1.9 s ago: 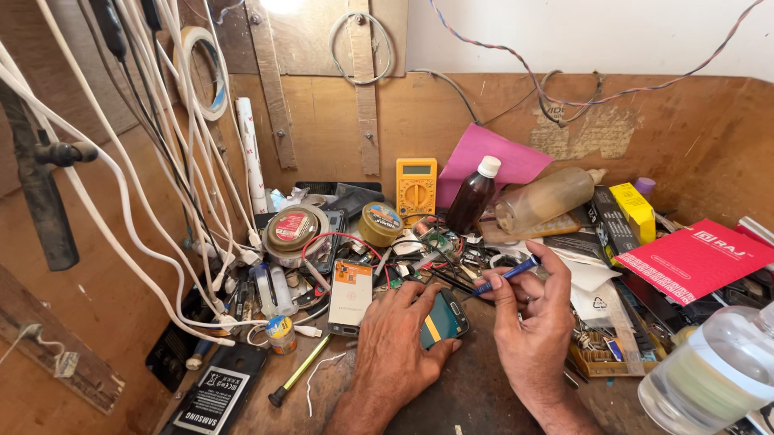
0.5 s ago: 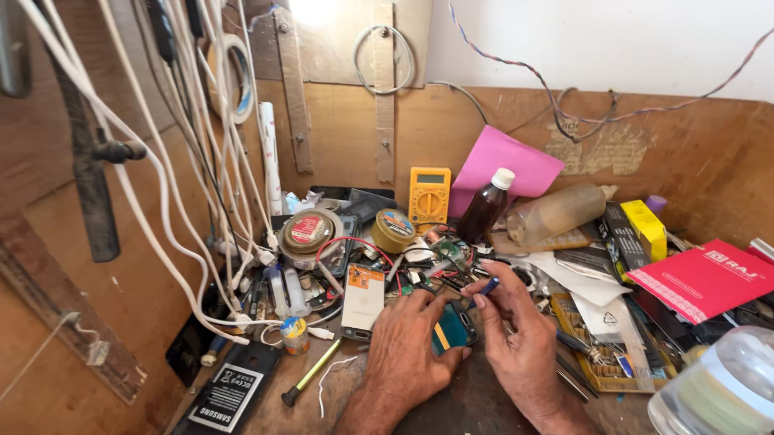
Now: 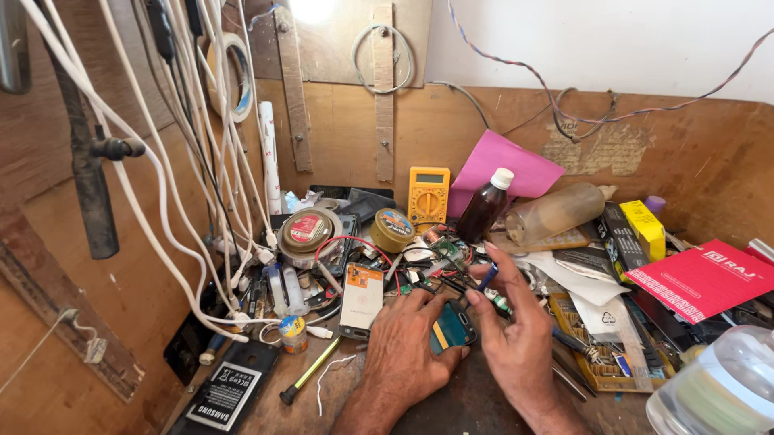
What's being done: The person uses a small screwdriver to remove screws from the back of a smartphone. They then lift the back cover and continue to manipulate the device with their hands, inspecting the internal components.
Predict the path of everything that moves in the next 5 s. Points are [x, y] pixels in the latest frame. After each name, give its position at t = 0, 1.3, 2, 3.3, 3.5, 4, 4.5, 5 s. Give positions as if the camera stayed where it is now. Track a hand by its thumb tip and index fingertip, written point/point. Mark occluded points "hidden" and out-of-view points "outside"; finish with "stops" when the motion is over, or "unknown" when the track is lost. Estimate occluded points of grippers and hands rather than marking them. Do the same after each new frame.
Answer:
small blue screwdriver: [483, 284] [488, 293] [488, 292] [500, 298] [496, 300] stops
right hand: [474, 298]/[492, 254] [490, 286]/[501, 254] [487, 289]/[505, 251] [494, 303]/[523, 261] [490, 304]/[517, 265] [488, 308]/[501, 263] [479, 306]/[497, 266] [488, 301]/[506, 258]

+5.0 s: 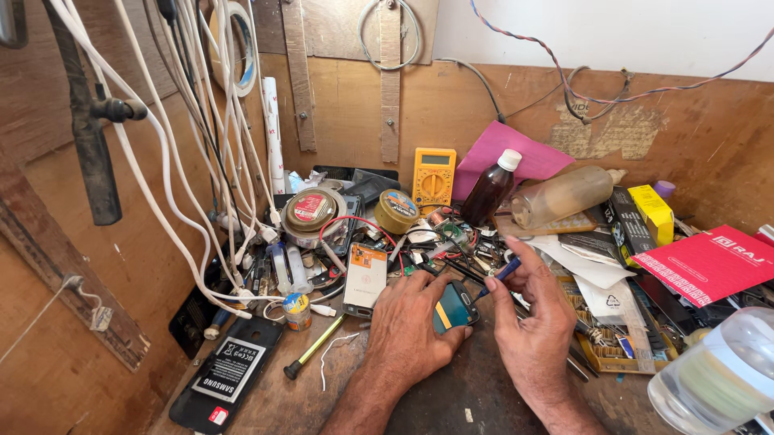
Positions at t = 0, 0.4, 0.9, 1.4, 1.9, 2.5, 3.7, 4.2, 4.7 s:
opened smartphone with teal circuit board: [447, 312] [444, 303] [431, 311] [438, 313] [438, 316] stops
small blue screwdriver: [496, 279] [514, 280] [514, 292] [497, 283] [499, 295] [494, 311] [484, 318] stops
left hand: [465, 336]/[448, 276] [469, 323]/[438, 261] [467, 300]/[415, 259] [430, 291]/[428, 266] [432, 292]/[433, 265] [431, 289]/[430, 272] [431, 293]/[434, 278] stops
right hand: [493, 281]/[513, 238] [508, 282]/[531, 245] [506, 286]/[518, 280] [503, 300]/[500, 275] [491, 290]/[495, 277] [478, 302]/[477, 290] [468, 307]/[470, 295] stops

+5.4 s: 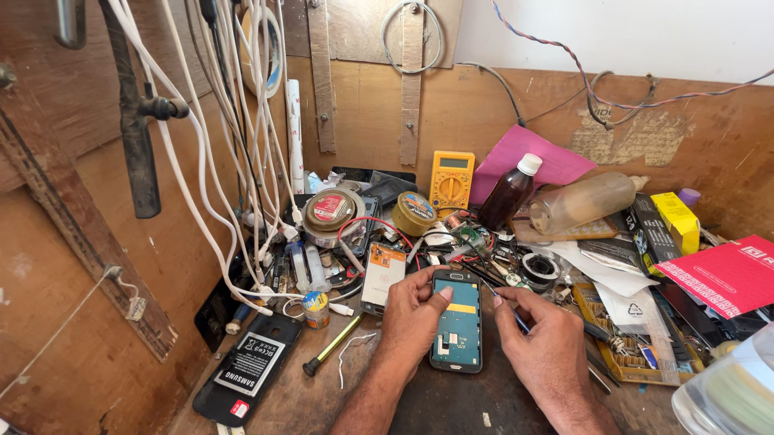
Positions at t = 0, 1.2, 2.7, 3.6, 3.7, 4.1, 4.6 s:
opened smartphone with teal circuit board: [456, 320] [455, 320] [455, 320] [454, 318] [454, 320] [456, 305] [457, 304]
left hand: [451, 291]/[453, 270] [428, 276]/[446, 272] [446, 290]/[447, 271] [448, 292]/[449, 269] [449, 293]/[447, 269] [452, 308]/[429, 258] [449, 307]/[442, 259]

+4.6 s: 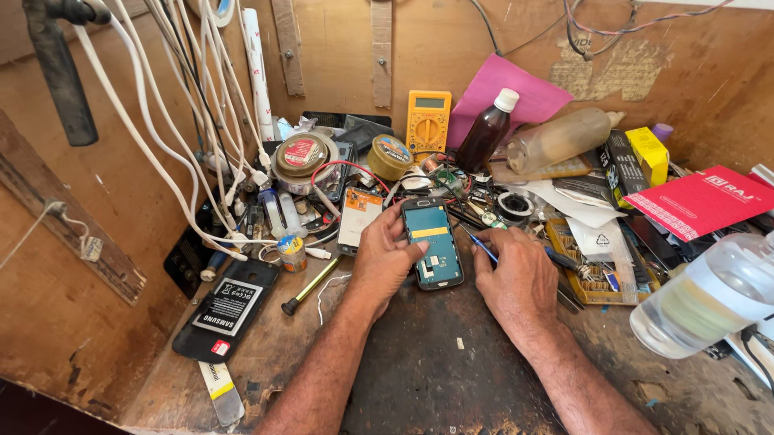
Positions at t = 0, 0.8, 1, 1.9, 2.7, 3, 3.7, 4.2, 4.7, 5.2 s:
opened smartphone with teal circuit board: [433, 243] [431, 241] [432, 242] [432, 240] [455, 231] [457, 234] [469, 236] [461, 248] [458, 253] [457, 261]
small blue screwdriver: [485, 249] [483, 249] [482, 247] [482, 259] hidden hidden [499, 283] hidden hidden hidden
left hand: [425, 246]/[418, 201] [425, 245]/[417, 200] [424, 244]/[415, 201] [422, 239]/[409, 212] [448, 244]/[455, 238] [449, 247]/[456, 237] [437, 238]/[433, 219] [439, 240]/[440, 226] [442, 242]/[441, 230] [443, 248]/[442, 234]
right hand: [477, 251]/[482, 241] [476, 253]/[486, 242] [475, 254]/[485, 244] [475, 253]/[482, 245] [467, 235]/[471, 231] [468, 236]/[472, 234] [479, 231]/[493, 208] [466, 243]/[484, 210] [462, 245]/[473, 225] [458, 251]/[461, 243]

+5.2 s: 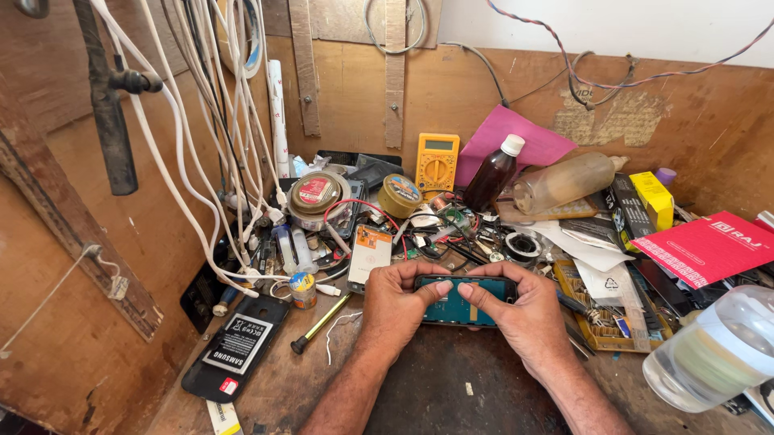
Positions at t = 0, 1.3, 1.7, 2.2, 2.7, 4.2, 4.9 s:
opened smartphone with teal circuit board: [464, 301] [462, 303] [463, 300] [467, 300] [464, 288] [453, 271] [454, 268]
left hand: [450, 288]/[449, 273] [450, 287]/[447, 273] [449, 285]/[449, 271] [452, 278]/[443, 252] [435, 276]/[431, 253] [434, 263]/[429, 242] [436, 269]/[436, 252]
right hand: [465, 290]/[468, 282] [461, 291]/[466, 282] [463, 288]/[467, 280] [468, 284]/[471, 278] [474, 279]/[475, 267] [477, 280]/[475, 268] [474, 278]/[465, 278]

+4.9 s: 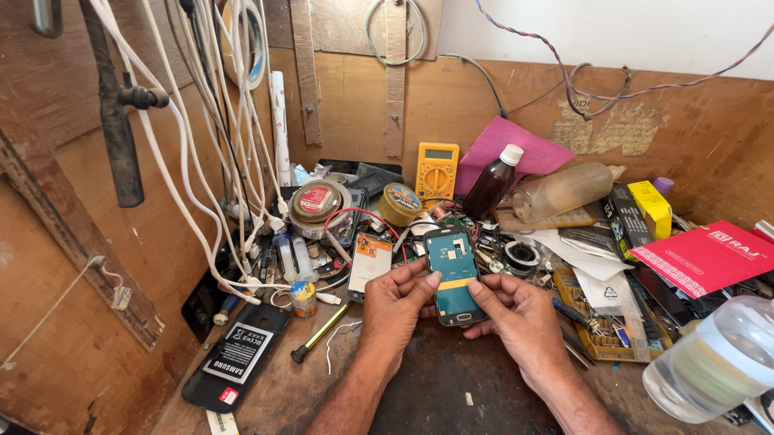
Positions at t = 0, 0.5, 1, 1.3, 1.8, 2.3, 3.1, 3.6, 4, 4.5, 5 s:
opened smartphone with teal circuit board: [455, 275] [453, 274] [453, 272] [452, 272] [436, 265] [436, 266] [457, 285] [454, 282] [447, 274] stops
left hand: [437, 276]/[437, 260] [437, 282]/[434, 257] [437, 282]/[432, 257] [436, 282]/[430, 257] [421, 274]/[413, 249] [422, 274]/[417, 248] [441, 290]/[444, 271] [437, 287]/[437, 271] [430, 282]/[429, 266] [432, 283]/[430, 266] [440, 286]/[437, 266]

